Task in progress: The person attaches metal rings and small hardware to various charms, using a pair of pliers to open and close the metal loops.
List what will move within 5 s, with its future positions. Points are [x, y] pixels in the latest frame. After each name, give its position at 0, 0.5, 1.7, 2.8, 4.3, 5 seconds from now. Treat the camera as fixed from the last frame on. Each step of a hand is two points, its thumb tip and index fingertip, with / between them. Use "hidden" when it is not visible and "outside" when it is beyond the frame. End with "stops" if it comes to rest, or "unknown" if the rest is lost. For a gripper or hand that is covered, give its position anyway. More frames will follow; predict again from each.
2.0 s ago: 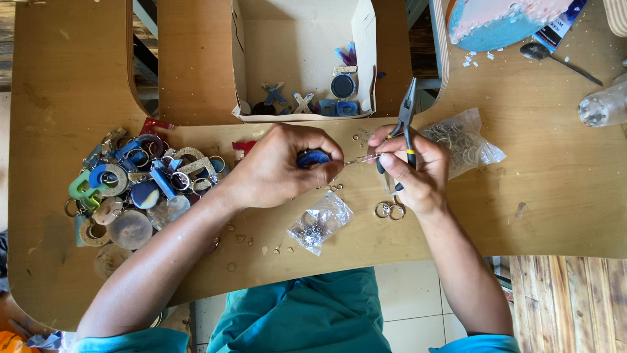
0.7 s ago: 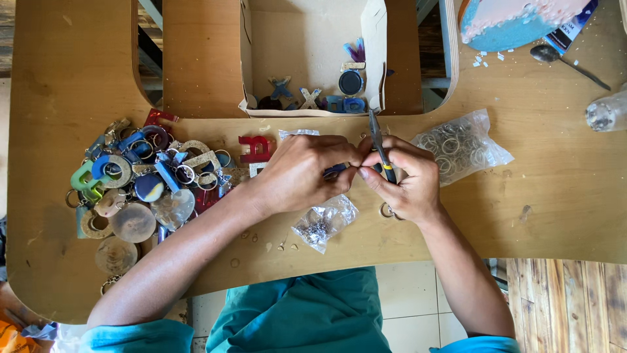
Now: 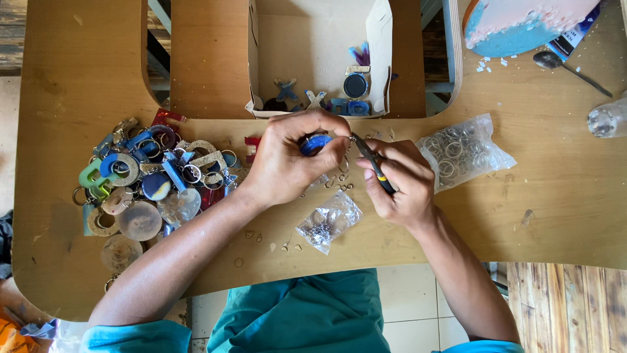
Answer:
needle-nose pliers with black and yellow handles: [372, 160] [371, 164] [372, 173] [363, 189] [375, 173] [369, 170]
blue and gold glitter O-shaped charm: [315, 144] [312, 143] [311, 149] [337, 163] [346, 175] hidden
metal key ring with chain: [345, 165] [347, 138] [329, 179] [329, 180] [350, 159] hidden
left hand: [347, 140]/[355, 133] [346, 139]/[352, 131] [341, 154]/[343, 153] [340, 153]/[351, 144] [345, 149]/[348, 155] [339, 147]/[340, 148]
right hand: [370, 165]/[359, 163] [369, 168]/[358, 166] [366, 186]/[383, 183] [360, 204]/[367, 195] [376, 188]/[385, 183] [364, 179]/[375, 178]

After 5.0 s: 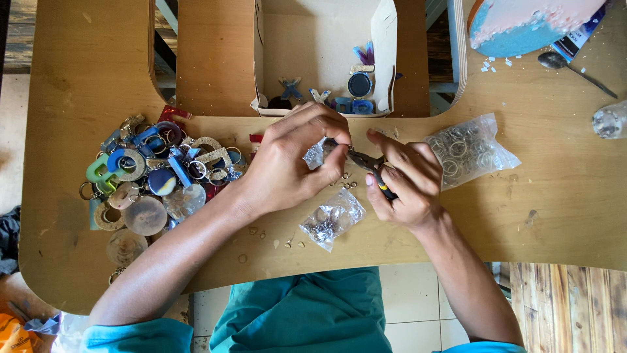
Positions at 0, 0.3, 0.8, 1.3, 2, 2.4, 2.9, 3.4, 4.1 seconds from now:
needle-nose pliers with black and yellow handles: [373, 167] [376, 165] [378, 165] [376, 164] [375, 170] [382, 174] [373, 162] [406, 150] [498, 120]
blue and gold glitter O-shaped charm: hidden hidden hidden hidden hidden [269, 158] [155, 172] stops
left hand: [344, 142]/[345, 144] [347, 144]/[347, 144] [354, 149]/[354, 147] [354, 148]/[351, 148] [356, 155]/[353, 153] [286, 156]/[291, 158] [147, 164]/[156, 165] [144, 130]/[138, 133] [371, 96]/[368, 68]
right hand: [369, 175]/[380, 175] [372, 178]/[382, 172] [374, 177]/[387, 176] [376, 180]/[384, 176] [376, 182]/[369, 177] [372, 181]/[367, 174] [360, 176]/[360, 171] [390, 165]/[386, 157] [472, 136]/[459, 130]

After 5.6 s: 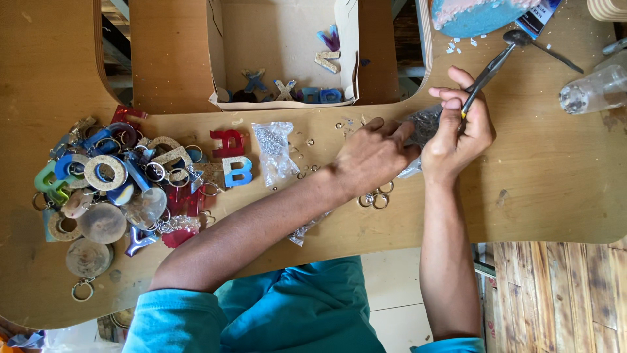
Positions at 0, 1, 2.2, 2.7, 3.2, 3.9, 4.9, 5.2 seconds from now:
needle-nose pliers with black and yellow handles: [477, 86] [470, 90] [413, 106] [400, 106] [390, 105] [385, 134] [366, 108] [334, 76]
round dark blue resin charm: hidden hidden [338, 121] [340, 124] [338, 122] [337, 120] [287, 122] [251, 138]
metal key ring with chain: hidden hidden [375, 135] [374, 136] [372, 135] hidden [339, 135] [309, 122]
metal key ring with chain: hidden hidden [366, 144] [366, 142] hidden hidden [322, 150] [322, 150]
left hand: [404, 151]/[404, 155] [391, 157]/[400, 153] [371, 130]/[373, 123] [369, 131]/[372, 124] [365, 130]/[371, 122] [376, 130]/[378, 116] [312, 129]/[317, 121] [287, 135]/[295, 129]
right hand: [456, 98]/[441, 100] [447, 103]/[431, 104] [387, 128]/[384, 123] [380, 135]/[378, 126] [375, 134]/[370, 129] [367, 149]/[369, 144] [352, 138]/[353, 138] [320, 119]/[324, 117]

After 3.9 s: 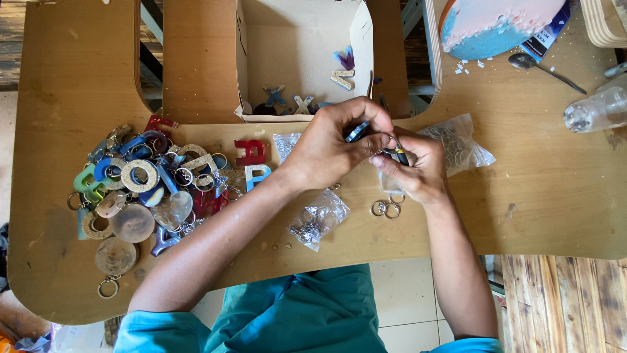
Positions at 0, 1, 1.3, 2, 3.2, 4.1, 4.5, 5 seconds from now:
needle-nose pliers with black and yellow handles: [397, 147] [382, 122] [357, 92] [318, 87] [349, 99] [333, 143] [337, 149] [345, 151]
round dark blue resin charm: [357, 131] [311, 132] [285, 146] [257, 133] [251, 133] [264, 131] [271, 136] [283, 143]
metal key ring with chain: hidden [356, 146] [333, 132] [298, 122] [304, 130] [314, 138] [309, 141] [317, 135]
left hand: [392, 142]/[394, 128] [332, 139]/[337, 132] [313, 144]/[321, 139] [288, 122]/[285, 117] [294, 124]/[291, 125] [287, 129]/[287, 127] [294, 135]/[297, 133] [304, 132]/[314, 132]
right hand: [380, 160]/[381, 156] [368, 149]/[369, 149] [343, 130]/[346, 129] [302, 123]/[308, 122] [315, 134]/[316, 130] [329, 152]/[339, 149] [332, 155]/[334, 155] [339, 159]/[346, 161]

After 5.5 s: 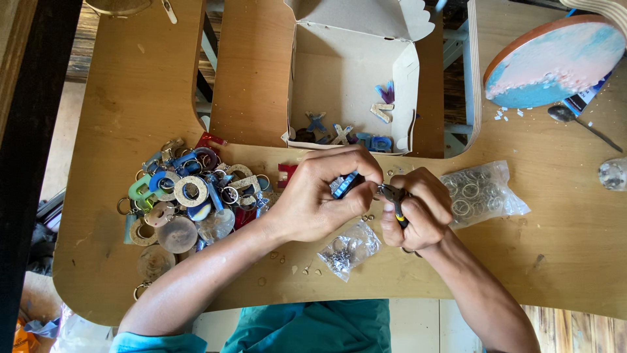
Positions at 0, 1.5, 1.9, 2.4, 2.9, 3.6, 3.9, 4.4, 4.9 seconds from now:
needle-nose pliers with black and yellow handles: [395, 198] [381, 208] [377, 202] [374, 195] [372, 193] [388, 190] [385, 192] [382, 193] [384, 198]
round dark blue resin charm: [345, 185] [353, 182] [353, 183] [344, 172] [341, 174] [336, 176] stops
metal key ring with chain: [379, 189] [363, 195] [361, 190] [356, 185] [352, 181] [372, 173] [369, 173] hidden hidden
left hand: [375, 183]/[380, 189] [362, 191]/[370, 155] [343, 161]/[363, 144] [338, 167]/[351, 138] [344, 143]/[350, 141] [367, 171]/[368, 171] [360, 171]/[363, 176] [354, 175]/[359, 175] [355, 181]/[360, 182]
right hand: [389, 201]/[387, 204] [376, 213]/[366, 210] [373, 212]/[361, 209] [376, 215]/[362, 210] [374, 212]/[360, 206] [382, 208]/[372, 199] [379, 202]/[373, 194] [379, 203]/[375, 200] [378, 206]/[376, 202]

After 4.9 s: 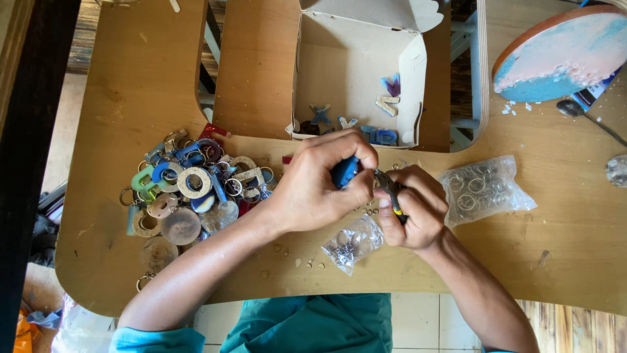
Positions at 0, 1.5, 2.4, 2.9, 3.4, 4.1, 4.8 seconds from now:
needle-nose pliers with black and yellow handles: [391, 191] [400, 191] [395, 194] [397, 188] [398, 191] [395, 196] [431, 142]
round dark blue resin charm: [345, 172] [379, 172] [367, 190] [371, 186] [376, 190] [371, 187] [319, 209]
left hand: [363, 173]/[368, 174] [391, 201]/[388, 150] [369, 177]/[376, 177] [374, 169]/[372, 169] [378, 173]/[376, 175] [379, 174]/[374, 173] [313, 216]/[303, 206]
right hand: [385, 199]/[382, 196] [395, 201]/[394, 195] [387, 208]/[401, 198] [392, 194]/[395, 181] [397, 197]/[401, 192] [391, 200]/[391, 196] [421, 151]/[409, 150]

